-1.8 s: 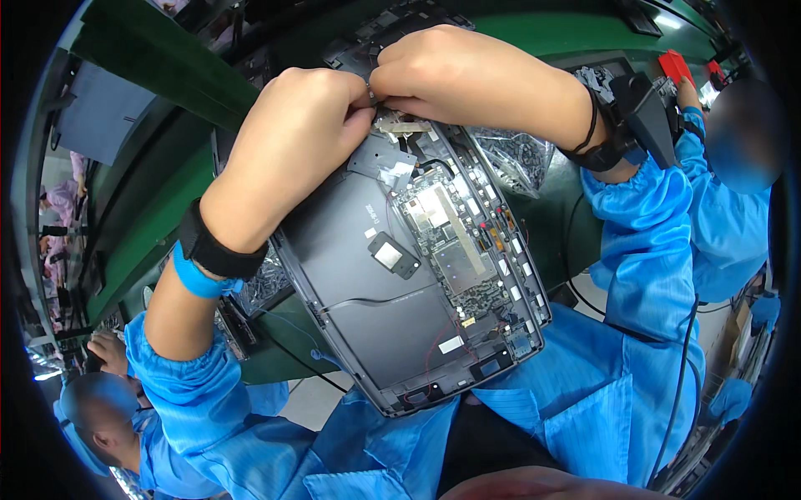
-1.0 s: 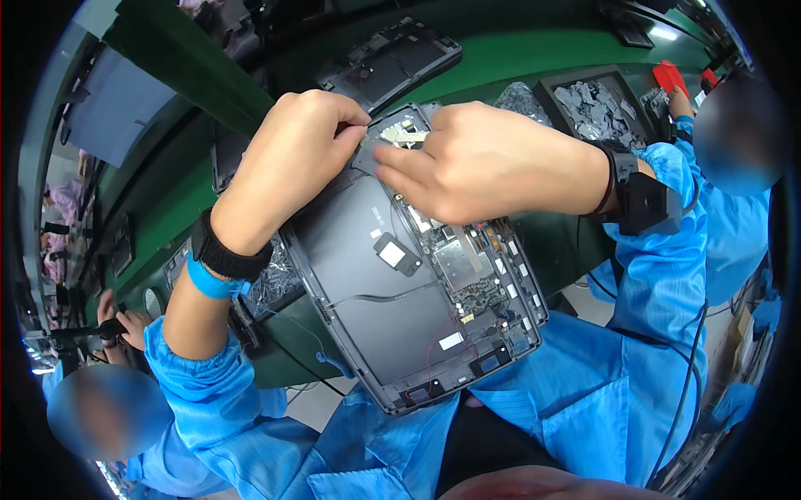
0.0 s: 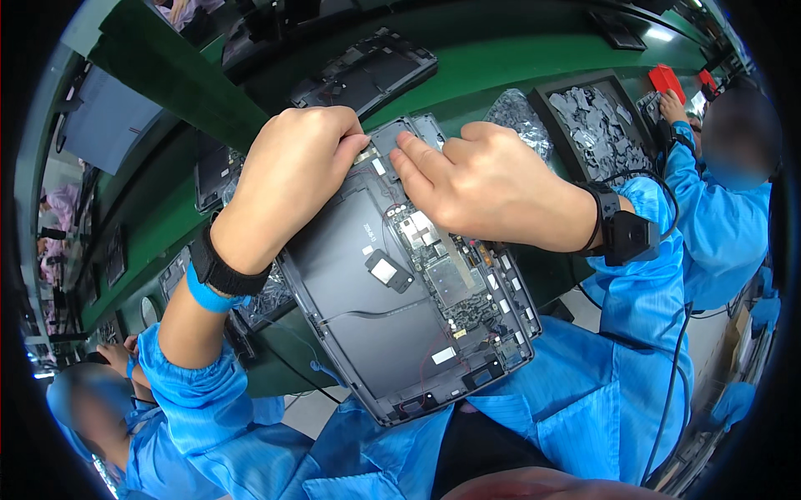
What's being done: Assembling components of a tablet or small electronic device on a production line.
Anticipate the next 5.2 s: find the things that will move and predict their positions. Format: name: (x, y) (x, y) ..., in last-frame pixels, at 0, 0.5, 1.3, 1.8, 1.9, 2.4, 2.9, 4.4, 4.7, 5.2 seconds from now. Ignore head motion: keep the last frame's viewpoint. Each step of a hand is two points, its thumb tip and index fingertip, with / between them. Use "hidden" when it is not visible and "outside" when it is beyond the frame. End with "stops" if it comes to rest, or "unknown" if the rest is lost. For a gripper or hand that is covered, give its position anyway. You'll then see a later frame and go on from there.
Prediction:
open tablet chassis: (403, 269) (403, 269) (398, 258) (482, 45) (472, 28) (396, 87) stops
open tablet chassis: (365, 75) (365, 75) (365, 75) (365, 75) (365, 75) (346, 83) (151, 173) (417, 271) stops
gray plastic cover plate: (392, 139) (392, 144) (418, 123) hidden hidden hidden hidden hidden hidden hidden
left hand: (359, 142)/(348, 137) (359, 149)/(350, 143) (337, 344)/(315, 291) (224, 148)/(234, 141) (243, 137)/(251, 131) (269, 117)/(276, 107) (105, 225)/(103, 202) (315, 246)/(319, 233) (271, 259)/(269, 253) (321, 267)/(319, 255)
right hand: (441, 181)/(418, 151) (443, 195)/(426, 170) (497, 264)/(472, 214) (537, 13)/(514, 3) (520, 7)/(506, 3) (496, 26)/(485, 21) (494, 190)/(490, 184) (435, 141)/(435, 129) (444, 142)/(437, 127) (462, 119)/(449, 109)

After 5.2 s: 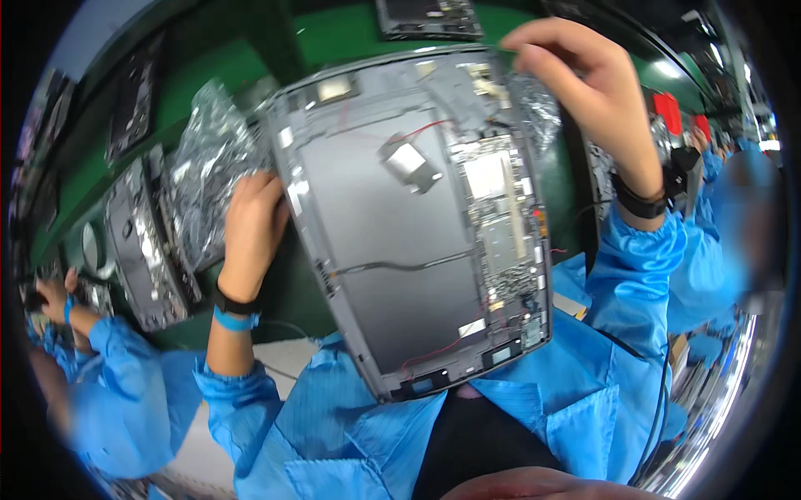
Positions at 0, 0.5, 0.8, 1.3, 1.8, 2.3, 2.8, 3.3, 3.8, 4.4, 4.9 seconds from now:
gray plastic cover plate: (458, 95) (458, 95) (458, 95) (458, 95) (458, 95) (458, 95) (433, 89) (469, 76) (461, 70) stops
left hand: (285, 201)/(285, 187) (257, 176)/(257, 166) (220, 176)/(219, 132) (383, 97)/(403, 0) (422, 56)/(419, 43) (422, 52)/(414, 47) (414, 57)/(419, 44) (420, 58)/(418, 46) (419, 54)/(416, 43) (427, 59)/(407, 57) (428, 58)/(427, 48)
right hand: (528, 55)/(511, 41) (540, 70)/(525, 54) (537, 71)/(523, 52) (459, 98)/(466, 76) (478, 57)/(489, 45) (464, 53)/(464, 45) (496, 130)/(477, 96) (515, 134)/(500, 95) (511, 127)/(501, 92) (504, 142)/(501, 101) (508, 139)/(486, 91)

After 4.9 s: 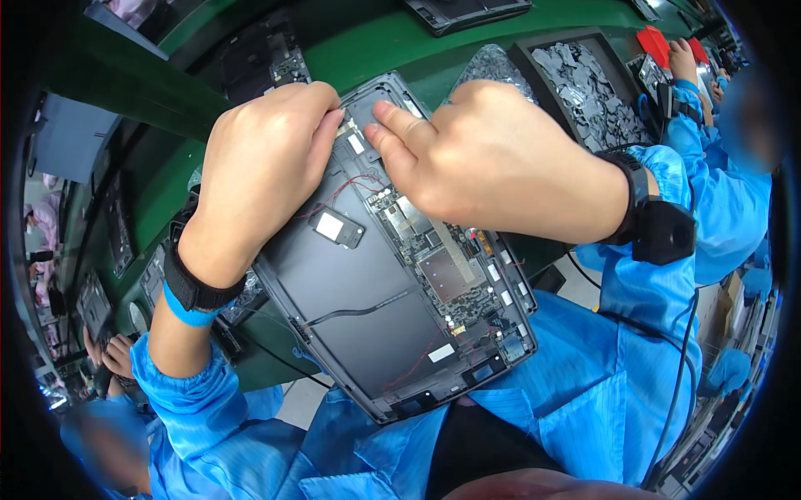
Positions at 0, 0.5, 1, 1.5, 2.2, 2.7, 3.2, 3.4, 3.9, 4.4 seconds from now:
open tablet chassis: (390, 254) (390, 254) (390, 254) (366, 260) outside (290, 53) stops
open tablet chassis: (469, 11) (469, 11) (469, 11) (469, 11) (469, 11) (469, 11) (415, 14) (418, 9) outside (421, 247)
gray plastic cover plate: (367, 115) (371, 116) (385, 112) (372, 105) hidden hidden hidden hidden hidden hidden
left hand: (336, 113)/(332, 103) (321, 123)/(354, 88) (275, 133)/(292, 90) (294, 342)/(262, 290) (229, 269)/(211, 220) (247, 259)/(229, 228) (264, 265)/(250, 239) (264, 263)/(251, 235) (210, 279)/(191, 210) (268, 264)/(237, 208)
right hand: (437, 157)/(397, 122) (435, 153)/(394, 122) (449, 132)/(411, 107) (483, 261)/(453, 188) outside outside outside outside outside (478, 103)/(468, 99)

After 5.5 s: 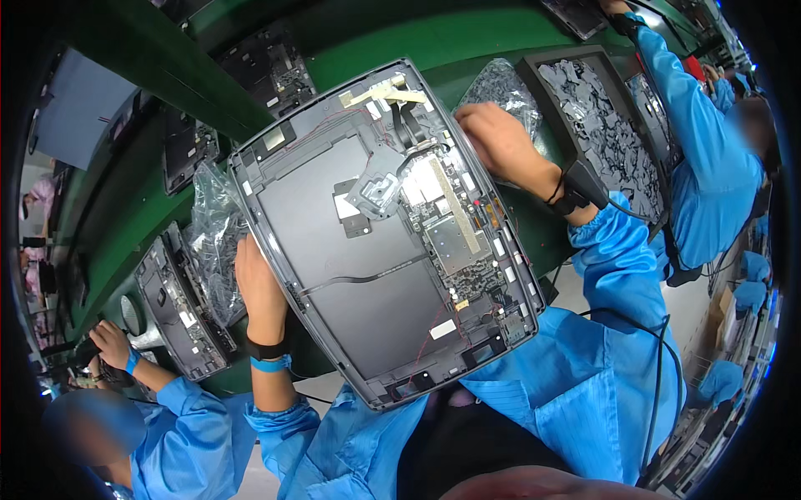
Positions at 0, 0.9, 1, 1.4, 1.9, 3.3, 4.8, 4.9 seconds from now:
left hand: (282, 254)/(275, 237) (264, 303)/(264, 291) (261, 303)/(262, 290) (276, 239)/(278, 225) (283, 210)/(282, 199) (256, 210)/(254, 193) (306, 122)/(299, 70) (313, 84)/(308, 40)
right hand: (467, 142)/(466, 134) (494, 154)/(489, 148) (492, 155)/(486, 147) (498, 163)/(492, 152) (491, 162)/(480, 144) (417, 65)/(414, 63) (368, 114)/(378, 98) (377, 72)/(390, 57)

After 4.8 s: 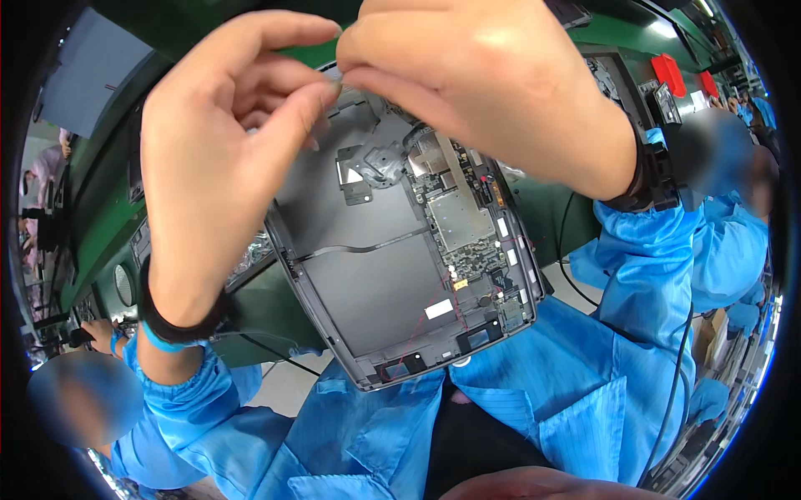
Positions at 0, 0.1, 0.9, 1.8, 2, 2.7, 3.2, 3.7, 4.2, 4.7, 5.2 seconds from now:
gray plastic cover plate: (379, 159) (379, 159) (379, 159) (388, 108) (382, 73) (407, 25) (416, 37) (411, 51) (407, 43) (389, 31) (381, 58)
left hand: (320, 89)/(316, 32) (331, 47)/(329, 2) (384, 65)/(381, 52) (376, 126)/(350, 123) (374, 83)/(359, 97) (358, 26)/outside (352, 74)/outside (384, 48)/(396, 23) outside/(404, 9) (350, 24)/(351, 14) (341, 44)/(347, 30)
right hand: (392, 84)/(405, 66) (405, 39)/(422, 23) (444, 66)/(441, 58) (475, 50)/(462, 35) (461, 87)/(428, 70) (454, 61)/(454, 39) (472, 38)/(455, 19) (486, 19)/outside (465, 84)/(443, 62) (443, 72)/(426, 52) (446, 94)/(412, 70)

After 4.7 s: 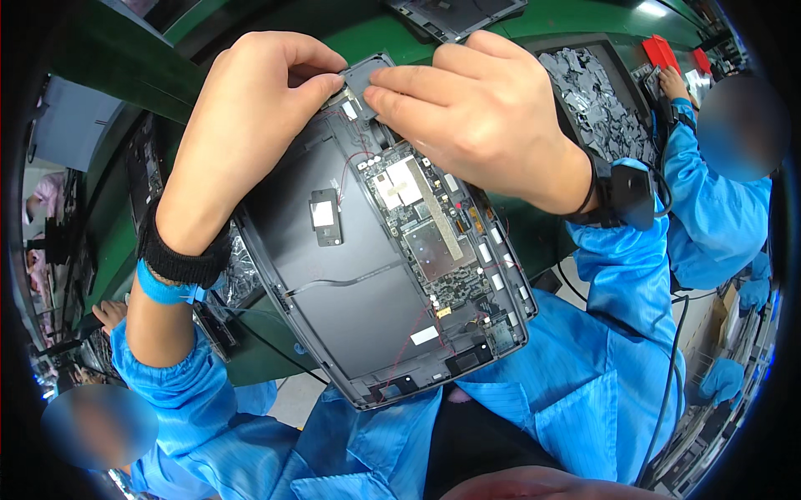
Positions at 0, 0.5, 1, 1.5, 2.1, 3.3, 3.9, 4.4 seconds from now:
open tablet chassis: (382, 240) (382, 240) (382, 240) (382, 240) (393, 235) (272, 74) (272, 74) hidden
open tablet chassis: (457, 14) (457, 14) (457, 14) (457, 14) (457, 14) (457, 14) (459, 28) (411, 55)
gray plastic cover plate: (364, 85) (360, 106) (366, 106) (371, 98) (399, 89) hidden hidden hidden
left hand: (330, 77)/(331, 64) (324, 95)/(328, 80) (332, 90)/(337, 77) (335, 91)/(339, 76) (324, 299)/(295, 250) (306, 260)/(272, 220) (296, 230)/(251, 160) (261, 36)/(306, 27)
right hand: (414, 118)/(398, 103) (418, 135)/(387, 117) (421, 136)/(393, 119) (410, 144)/(389, 111) (476, 224)/(458, 170) (344, 11)/(344, 4) outside (579, 54)/(533, 38)

